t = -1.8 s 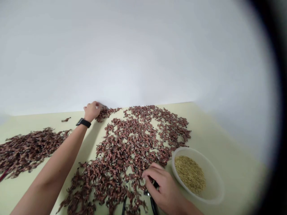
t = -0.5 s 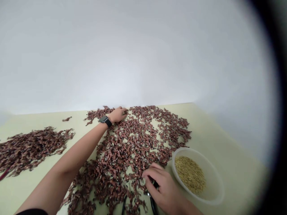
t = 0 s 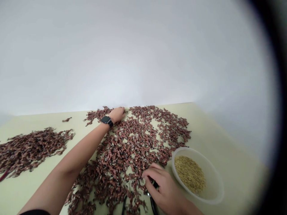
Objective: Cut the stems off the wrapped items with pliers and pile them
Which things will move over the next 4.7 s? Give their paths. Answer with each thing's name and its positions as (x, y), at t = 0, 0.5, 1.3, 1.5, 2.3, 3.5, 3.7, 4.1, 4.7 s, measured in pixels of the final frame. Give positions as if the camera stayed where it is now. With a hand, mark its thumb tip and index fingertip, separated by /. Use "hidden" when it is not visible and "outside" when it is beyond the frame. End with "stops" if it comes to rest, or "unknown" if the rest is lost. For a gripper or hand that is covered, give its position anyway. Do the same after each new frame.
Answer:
small brown horse-shaped piece: (126, 112) (124, 112) (104, 106) hidden hidden hidden hidden hidden hidden
left hand: (125, 113)/(124, 112) (124, 113)/(123, 111) (104, 107)/(104, 107) (101, 113)/(101, 105) (115, 121)/(115, 118) (115, 115)/(113, 115) (120, 118)/(118, 117) (115, 114)/(116, 115) (112, 126)/(114, 124)

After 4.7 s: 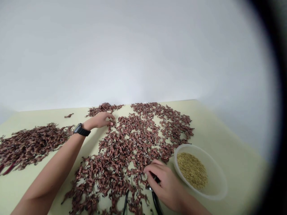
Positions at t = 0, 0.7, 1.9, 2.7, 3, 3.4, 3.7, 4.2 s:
small brown horse-shaped piece: (112, 124) (112, 126) (112, 125) (96, 105) hidden hidden hidden hidden
small brown horse-shaped piece: hidden hidden hidden (115, 125) (115, 125) (115, 124) (115, 121) (108, 119)
left hand: (114, 122)/(116, 120) (113, 132)/(114, 128) (110, 123)/(114, 124) (99, 103)/(97, 102) (107, 111)/(107, 109) (115, 123)/(115, 123) (117, 123)/(116, 121) (109, 120)/(109, 122)

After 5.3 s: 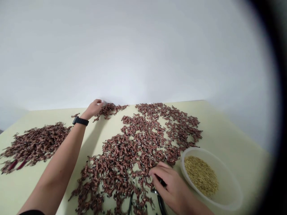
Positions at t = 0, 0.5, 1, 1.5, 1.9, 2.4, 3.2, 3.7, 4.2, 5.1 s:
small brown horse-shaped piece: hidden (125, 119) (122, 120) (119, 115) (113, 104) hidden hidden hidden hidden hidden
small brown horse-shaped piece: hidden hidden hidden hidden hidden (127, 123) (122, 115) (114, 105) hidden hidden
left hand: (105, 102)/(103, 101) (127, 119)/(127, 117) (123, 118)/(122, 119) (119, 114)/(118, 114) (116, 106)/(115, 102) (130, 126)/(128, 125) (120, 115)/(120, 117) (119, 106)/(118, 101) (122, 130)/(124, 127) (123, 125)/(123, 123)

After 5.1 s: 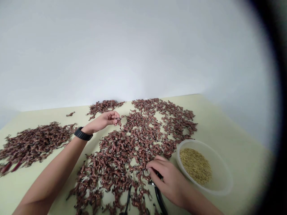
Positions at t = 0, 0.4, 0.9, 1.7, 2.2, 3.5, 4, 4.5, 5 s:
small brown horse-shaped piece: (119, 121) (102, 98) hidden hidden hidden hidden hidden hidden hidden
small brown horse-shaped piece: hidden hidden (128, 116) (126, 115) (125, 112) (107, 107) hidden hidden hidden
left hand: (119, 122)/(120, 120) (106, 100)/(104, 99) (128, 118)/(134, 113) (125, 114)/(127, 117) (122, 110)/(123, 114) (106, 105)/(109, 105) (103, 104)/(103, 100) (113, 115)/(114, 113) (124, 130)/(125, 128)

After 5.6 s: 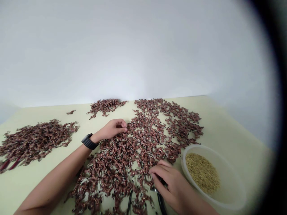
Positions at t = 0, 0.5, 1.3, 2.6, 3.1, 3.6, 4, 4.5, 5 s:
small brown horse-shaped piece: (126, 128) (124, 130) (121, 126) (96, 111) hidden hidden hidden hidden hidden
small brown horse-shaped piece: hidden hidden hidden hidden hidden (113, 134) (112, 133) (110, 129) (105, 111)
left hand: (128, 129)/(127, 128) (125, 133)/(126, 132) (124, 125)/(124, 126) (101, 111)/(92, 107) unknown

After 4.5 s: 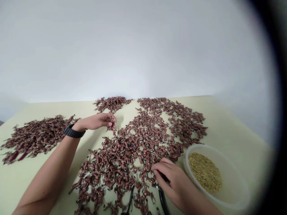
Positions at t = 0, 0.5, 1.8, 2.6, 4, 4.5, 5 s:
small brown horse-shaped piece: (113, 126) (108, 108) hidden hidden hidden hidden hidden
small brown horse-shaped piece: hidden hidden (118, 129) (112, 112) hidden hidden hidden
small brown horse-shaped piece: hidden hidden hidden hidden (105, 136) (103, 112) hidden
left hand: (114, 125)/(118, 123) (108, 108)/(109, 103) (116, 133)/(117, 129) (113, 117)/(113, 114) (102, 135)/(103, 133) (105, 114)/(104, 113) (112, 120)/(112, 116)

